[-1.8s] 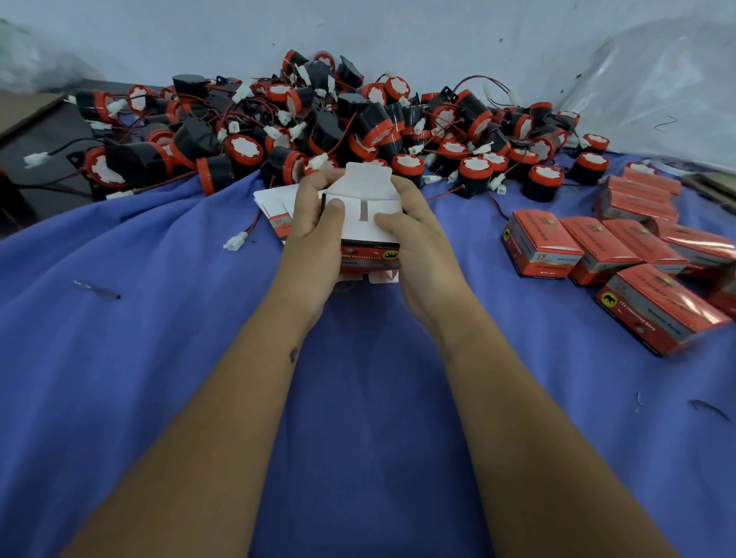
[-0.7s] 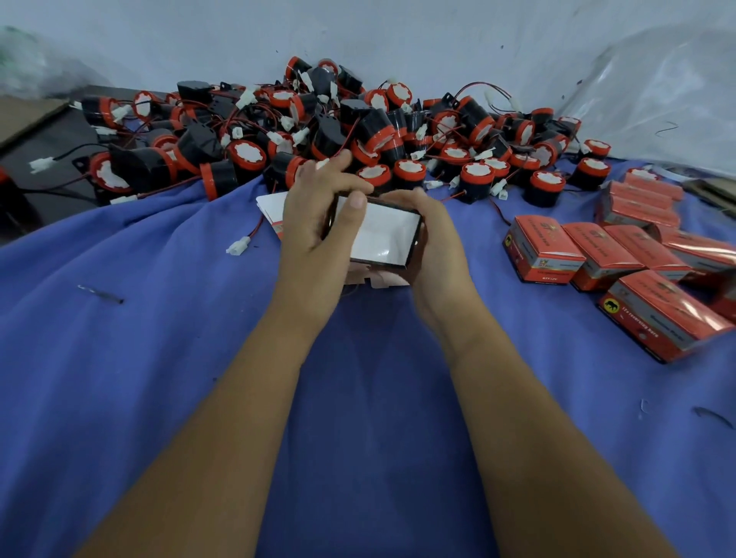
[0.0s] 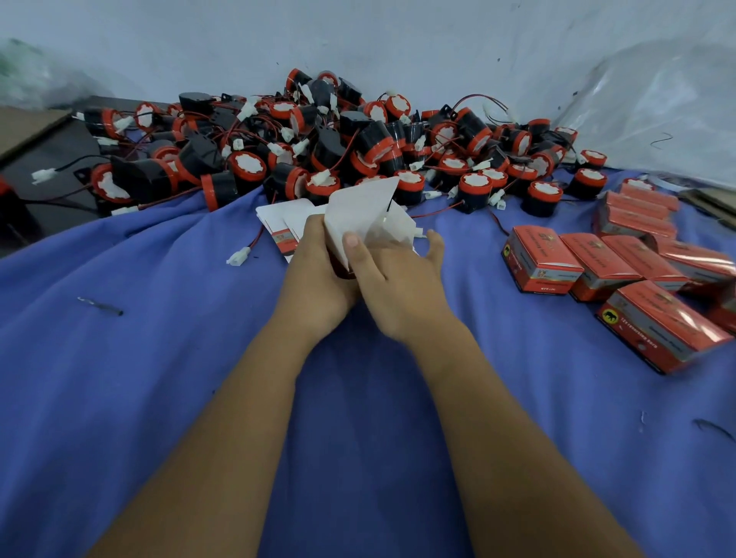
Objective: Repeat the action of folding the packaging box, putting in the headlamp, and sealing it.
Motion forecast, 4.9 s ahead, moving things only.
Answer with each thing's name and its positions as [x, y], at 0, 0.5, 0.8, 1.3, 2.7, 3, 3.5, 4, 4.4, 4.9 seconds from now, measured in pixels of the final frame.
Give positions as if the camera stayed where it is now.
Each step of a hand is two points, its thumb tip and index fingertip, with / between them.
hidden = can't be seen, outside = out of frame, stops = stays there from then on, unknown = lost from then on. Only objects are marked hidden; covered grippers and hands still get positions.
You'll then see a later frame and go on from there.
red packaging box: [362, 234] [316, 206] [324, 216] [330, 216] [342, 234] [353, 228] [351, 232] [361, 242] [354, 256] [355, 255]
black and red headlamp with wire: [473, 191] [473, 191] [470, 185] [441, 234] [375, 218] [350, 231] [348, 231] [349, 232] [341, 252] [336, 245]
left hand: [366, 266]/[346, 226] [344, 231]/[296, 209] [356, 240]/[306, 208] [358, 243]/[313, 212] [366, 266]/[335, 219] [348, 270]/[339, 218] [359, 256]/[335, 208] [340, 229]/[334, 193] [334, 227]/[339, 204] [356, 233]/[337, 202]
right hand: [353, 231]/[353, 287] [439, 215]/[446, 196] [453, 190]/[493, 165] [449, 202]/[443, 198] [364, 242]/[392, 195] [346, 251]/[365, 207] [355, 230]/[373, 244] [426, 201]/[446, 187] [420, 192]/[397, 200] [411, 195]/[375, 193]

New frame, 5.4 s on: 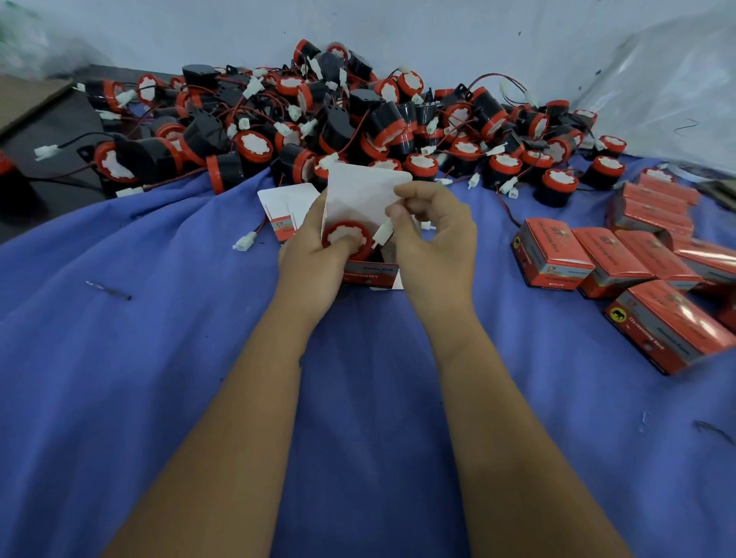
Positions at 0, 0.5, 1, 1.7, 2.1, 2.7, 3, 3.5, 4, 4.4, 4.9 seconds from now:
red packaging box: [367, 246] [371, 245] [369, 245] [368, 245] [369, 249] [372, 250] [373, 249] [377, 251] [377, 252] [377, 250] [447, 209]
left hand: [356, 234]/[347, 191] [350, 228]/[348, 195] [360, 228]/[348, 195] [344, 223]/[351, 189] [345, 239]/[355, 222] [356, 259]/[362, 223] [358, 252]/[359, 217] [353, 248]/[359, 218] [356, 263]/[365, 236] [364, 253]/[364, 256] [325, 231]/[342, 211]
right hand: [395, 208]/[392, 188] [403, 228]/[398, 217] [404, 241]/[401, 210] [382, 233]/[379, 208] [405, 245]/[384, 220] [402, 257]/[394, 208] [387, 257]/[387, 221] [394, 251]/[386, 236] [398, 241]/[384, 231] [405, 238]/[386, 251] [426, 218]/[460, 192]

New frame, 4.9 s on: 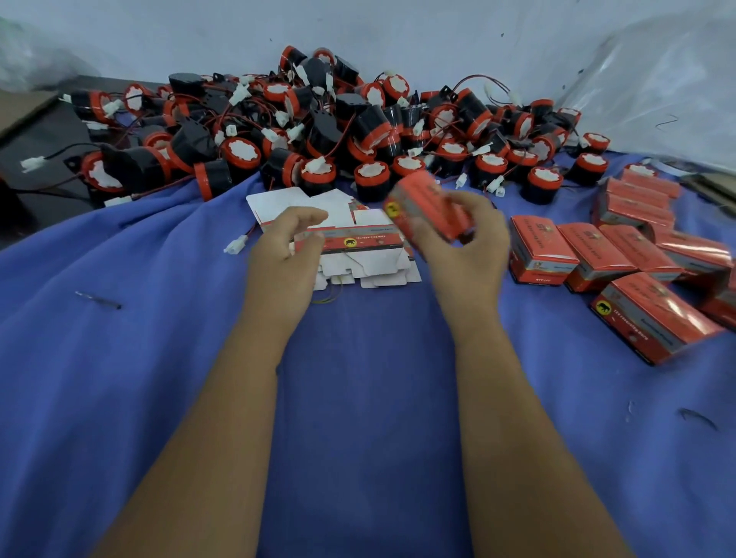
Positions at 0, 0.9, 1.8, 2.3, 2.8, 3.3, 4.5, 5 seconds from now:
red packaging box: [429, 209] [705, 276] stops
red packaging box: [348, 238] [324, 201] [346, 227] [341, 230] [348, 226] [359, 229] [364, 237] [361, 246]
left hand: [313, 234]/[330, 215] [307, 201]/[328, 205] [337, 248]/[319, 179] [309, 216]/[329, 180] [323, 210]/[322, 187] [332, 212]/[331, 186] [334, 216]/[351, 180] [333, 229]/[357, 222]
right hand: [412, 219]/[445, 192] [412, 219]/[433, 187] [389, 215]/[385, 209] [338, 248]/[348, 210] [356, 244]/[374, 187] [384, 204]/[378, 191] [381, 217]/[374, 207] unknown

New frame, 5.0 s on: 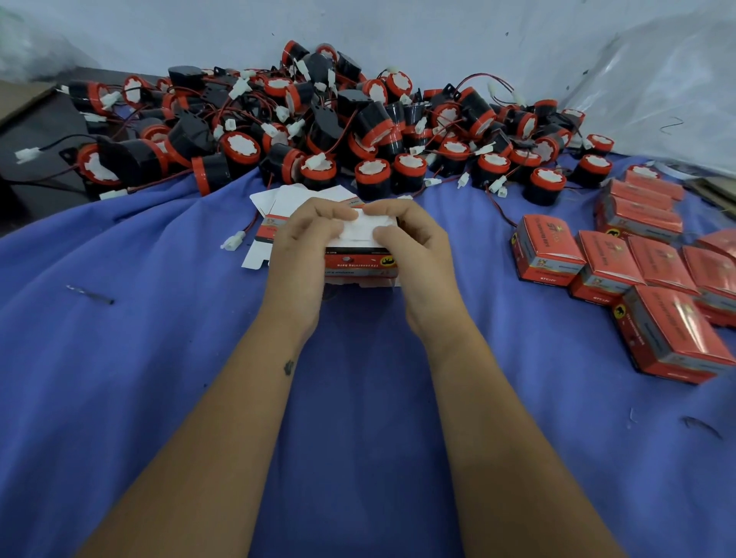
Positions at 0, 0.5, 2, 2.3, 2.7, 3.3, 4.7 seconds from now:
red packaging box: [360, 244] [359, 242] [281, 202] [261, 197] [169, 181] [286, 193] [360, 227]
stack of flat unfolded boxes: [276, 225] [276, 225] [276, 225] [324, 225] [312, 217] [219, 263] [219, 263]
black and red headlamp with wire: [371, 178] [371, 178] [371, 178] [371, 178] [371, 178] [371, 178] [360, 219]
left hand: [332, 226]/[356, 219] [340, 228]/[346, 186] [258, 194]/[231, 191] [232, 192]/[223, 188] [120, 194]/[149, 168] [313, 213]/[260, 180] [366, 262]/[349, 211]

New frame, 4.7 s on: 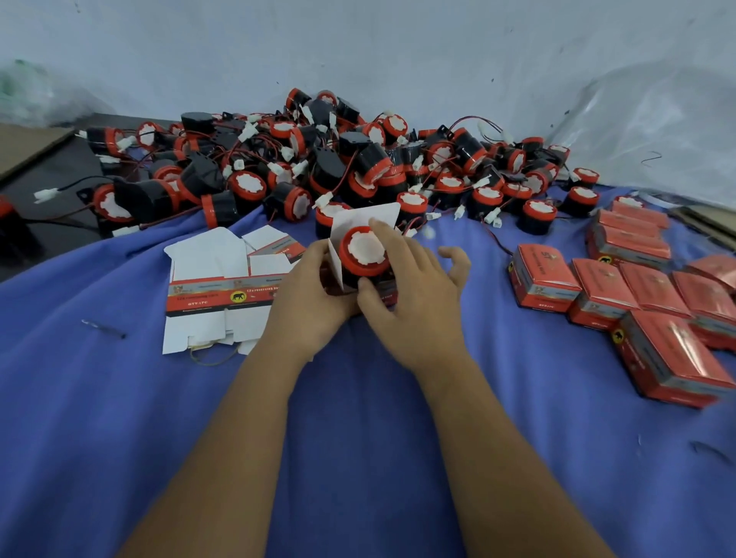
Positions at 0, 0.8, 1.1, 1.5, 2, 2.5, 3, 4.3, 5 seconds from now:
red packaging box: [363, 259] [362, 270] [370, 275] [369, 276] [372, 277] [375, 278] [368, 279] [372, 293] [368, 294]
black and red headlamp with wire: [365, 252] [353, 273] [353, 275] [353, 277] [355, 277] [355, 277] [356, 276] hidden hidden
left hand: [370, 292]/[353, 244] [366, 287]/[353, 238] [369, 265]/[355, 230] [371, 271]/[355, 233] [370, 271]/[364, 231] [369, 271]/[364, 238] [334, 239]/[366, 245] [358, 288]/[357, 255] [350, 276]/[358, 263]
right hand: [364, 277]/[371, 226] [400, 254]/[386, 267] [434, 249]/[433, 243] [393, 232]/[379, 228] [385, 245]/[379, 226] [391, 261]/[393, 261] [372, 269]/[365, 278] [373, 292]/[379, 264] [387, 282]/[381, 273]

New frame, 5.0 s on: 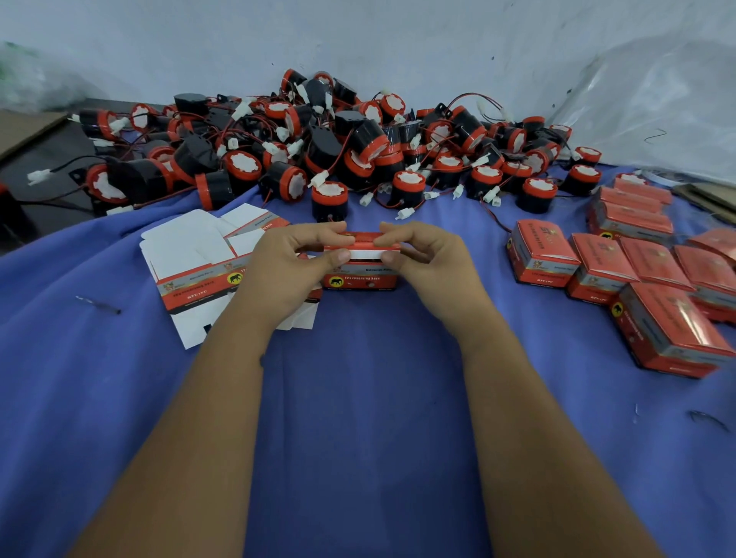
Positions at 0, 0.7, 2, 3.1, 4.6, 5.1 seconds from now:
red packaging box: [361, 261] [372, 257] [533, 243] stops
red packaging box: hidden hidden [325, 286] [370, 222] [367, 246] [367, 245]
left hand: [346, 250]/[353, 236] [378, 254]/[371, 258] [322, 217]/[322, 190] [353, 222]/[359, 198] [329, 222]/[349, 178] [345, 217]/[357, 184]
right hand: [383, 256]/[377, 245] [405, 263]/[375, 243] [458, 229]/[464, 207] [408, 208]/[392, 198] [373, 216]/[381, 205] [366, 227]/[369, 208]

